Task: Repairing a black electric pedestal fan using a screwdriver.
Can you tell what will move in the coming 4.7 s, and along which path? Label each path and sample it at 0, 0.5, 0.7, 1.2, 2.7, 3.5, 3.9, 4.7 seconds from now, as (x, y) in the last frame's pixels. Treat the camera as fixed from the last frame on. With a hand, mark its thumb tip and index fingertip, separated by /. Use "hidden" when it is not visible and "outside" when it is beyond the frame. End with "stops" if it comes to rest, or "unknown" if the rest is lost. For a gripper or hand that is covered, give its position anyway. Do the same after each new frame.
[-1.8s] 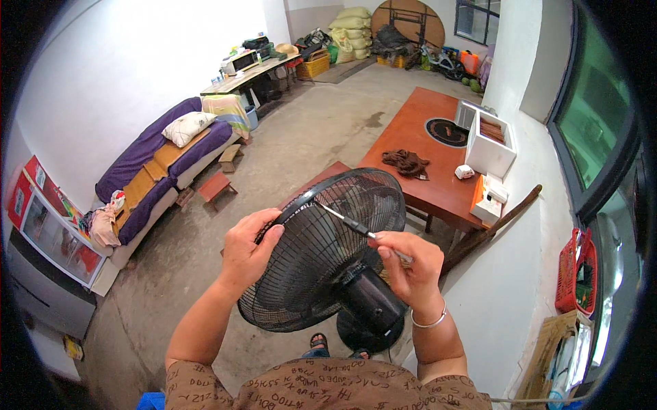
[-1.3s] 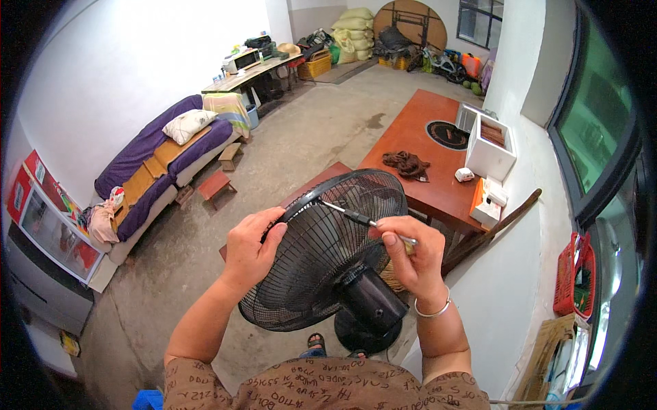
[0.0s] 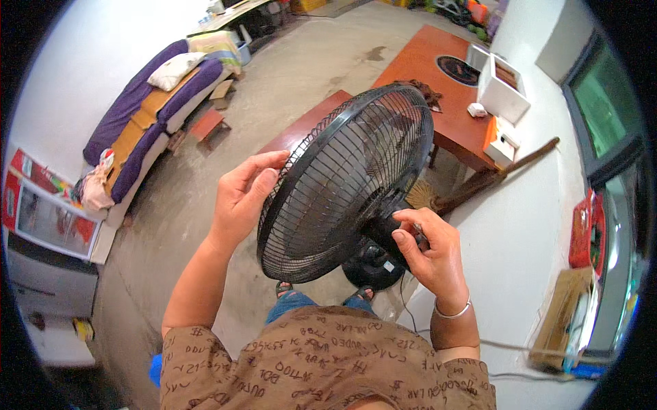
black pedestal fan: (351, 195) (381, 204) (381, 204) (375, 212) (374, 213) (374, 213) (374, 213) (373, 204)
screwdriver with black grip: (419, 234) (362, 294) (348, 318) hidden hidden hidden (297, 280) (300, 271)
left hand: (274, 171)/(283, 156) (280, 209)/(292, 205) (298, 207)/(307, 210) (343, 228)/(349, 239) (285, 219)/(290, 218) (318, 176)/(317, 177) (387, 188)/(389, 203) (402, 168)/(409, 207)
right hand: (395, 232)/(400, 215) (364, 275)/(367, 269) (364, 293)/(368, 286) (437, 259)/(445, 246) (272, 300)/(283, 298) (294, 284)/(301, 287) (301, 301)/(319, 315) (294, 304)/(307, 295)

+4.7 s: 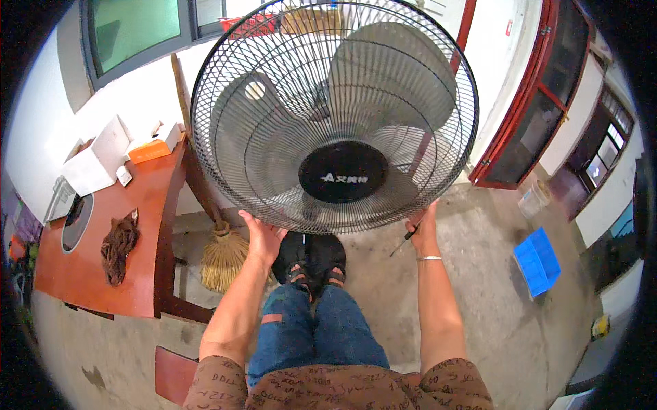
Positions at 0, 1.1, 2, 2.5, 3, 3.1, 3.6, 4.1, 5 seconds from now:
black pedestal fan: (337, 138) (318, 144) (320, 148) (333, 147) (337, 140) (338, 139) (329, 138) stops
screwdriver with black grip: (410, 235) (405, 248) (387, 263) (390, 262) (377, 261) (370, 260) (358, 259) (351, 263) (354, 268)
left hand: (237, 209)/(268, 202) (265, 217)/(269, 209) (325, 236)/(326, 224) (327, 236)/(323, 231) (327, 229)/(326, 216) (329, 228)/(329, 216) (323, 229)/(323, 218) (315, 236)/(313, 221) (303, 236)/(304, 219)
right hand: (437, 194)/(420, 202) (421, 209)/(413, 208) (386, 239)/(390, 234) (392, 232)/(396, 225) (370, 236)/(372, 226) (363, 236)/(365, 226) (353, 234)/(355, 223) (347, 240)/(348, 240) (357, 239)/(357, 239)

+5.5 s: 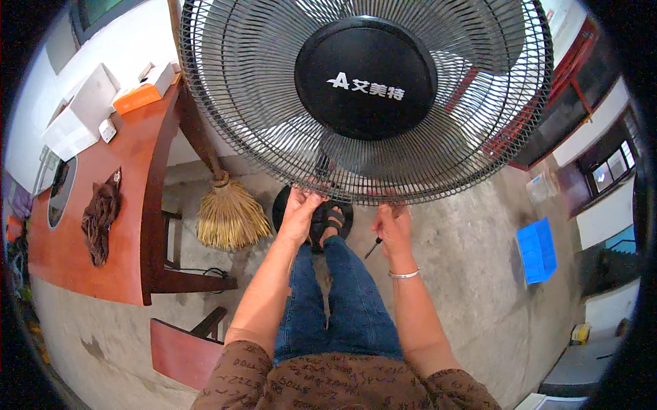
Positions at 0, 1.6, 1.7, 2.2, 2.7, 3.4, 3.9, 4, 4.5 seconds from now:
black pedestal fan: (364, 77) (379, 77) (379, 76) (371, 68) (375, 67) (363, 64) (341, 72) (348, 67) (331, 70)
screwdriver with black grip: (379, 240) (387, 233) (388, 231) (389, 231) (389, 229) (388, 226) (370, 232) (375, 233) (402, 234)
left hand: (315, 193)/(311, 179) (249, 158)/(257, 147) (250, 159)/(257, 148) (247, 160)/(253, 154) (212, 127)/(232, 119) (211, 130)/(217, 129) (213, 154)/(226, 147) (247, 175)/(259, 166) (282, 173)/(315, 167)
right hand: (384, 200)/(380, 198) (412, 193)/(402, 189) (415, 194)/(401, 188) (413, 189)/(398, 183) (414, 188)/(398, 184) (410, 185)/(394, 183) (373, 191)/(376, 190) (370, 190)/(375, 187) (387, 202)/(392, 188)

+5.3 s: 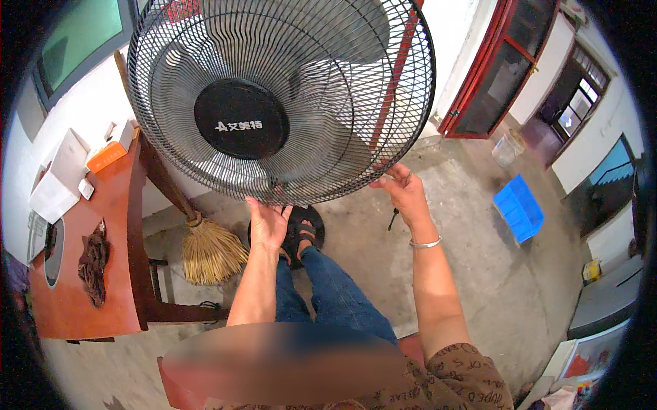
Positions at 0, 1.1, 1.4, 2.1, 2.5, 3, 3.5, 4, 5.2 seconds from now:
black pedestal fan: (267, 102) (275, 99) (282, 91) (269, 99) (264, 93) (260, 93) (285, 75) (285, 75) (287, 64)
screwdriver with black grip: (396, 210) (396, 217) (400, 222) (399, 220) (456, 226) (469, 181) (435, 44) outside outside
left hand: (243, 196)/(268, 184) (250, 197)/(263, 196) (251, 195)/(264, 195) (247, 193)/(263, 186) (234, 184)/(251, 185) (212, 183)/(182, 166) (334, 67)/(320, 7) (295, 13)/outside (295, 10)/outside
right hand: (379, 179)/(377, 162) (373, 181)/(383, 163) (373, 182)/(383, 166) (427, 192)/(413, 184) (470, 190)/(453, 185) (472, 169)/(461, 157) (437, 48)/(429, 44) outside outside

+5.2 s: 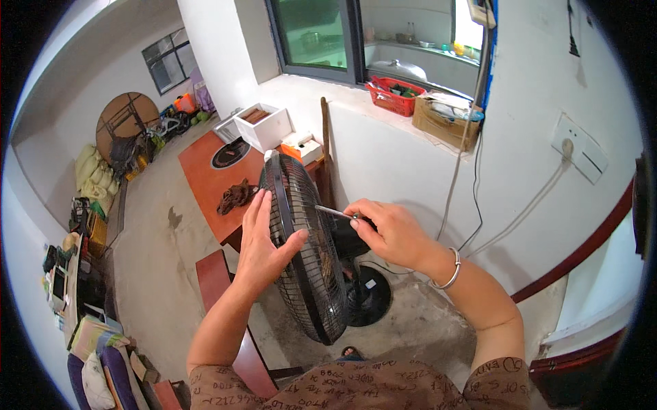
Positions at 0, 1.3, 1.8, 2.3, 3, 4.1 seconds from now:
black pedestal fan: (310, 248) (311, 233) (308, 231) (328, 204) (328, 204) (311, 224)
screwdriver with black grip: (354, 217) (295, 178) (295, 174) (344, 136) (344, 174) (307, 177)
left hand: (300, 234)/(265, 192) (273, 196)/(256, 185) (270, 187)/(254, 185) (328, 172)/(313, 165) (306, 191)/(304, 205) (261, 187)/(251, 187)
right hand: (357, 223)/(353, 215) (300, 179)/(290, 175) (300, 176)/(289, 170) (342, 115)/(327, 125) (348, 160)/(331, 171) (314, 161)/(295, 175)

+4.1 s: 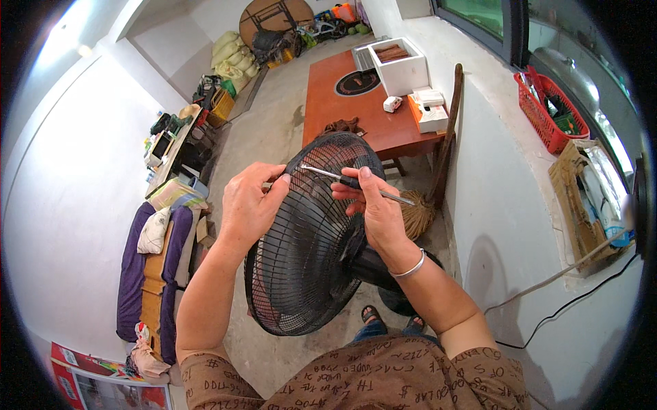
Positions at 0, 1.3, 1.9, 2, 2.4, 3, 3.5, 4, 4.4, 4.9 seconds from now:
screwdriver with black grip: (351, 182) (346, 180) (330, 193) (331, 187) (326, 173) (330, 170) (324, 155) (323, 148) (321, 148) (332, 151)
left hand: (283, 178)/(280, 170) (282, 177)/(279, 168) (276, 179)/(277, 169) (273, 180)/(274, 170) (274, 181)/(276, 172) (276, 189)/(277, 172) stops
right hand: (366, 168)/(342, 171) (355, 170)/(337, 172) (326, 182)/(315, 166) (327, 176)/(315, 159) (309, 164)/(297, 144) (316, 164)/(301, 151) (305, 150)/(289, 144) (304, 143)/(290, 139) (298, 142)/(286, 142) (324, 140)/(305, 140)

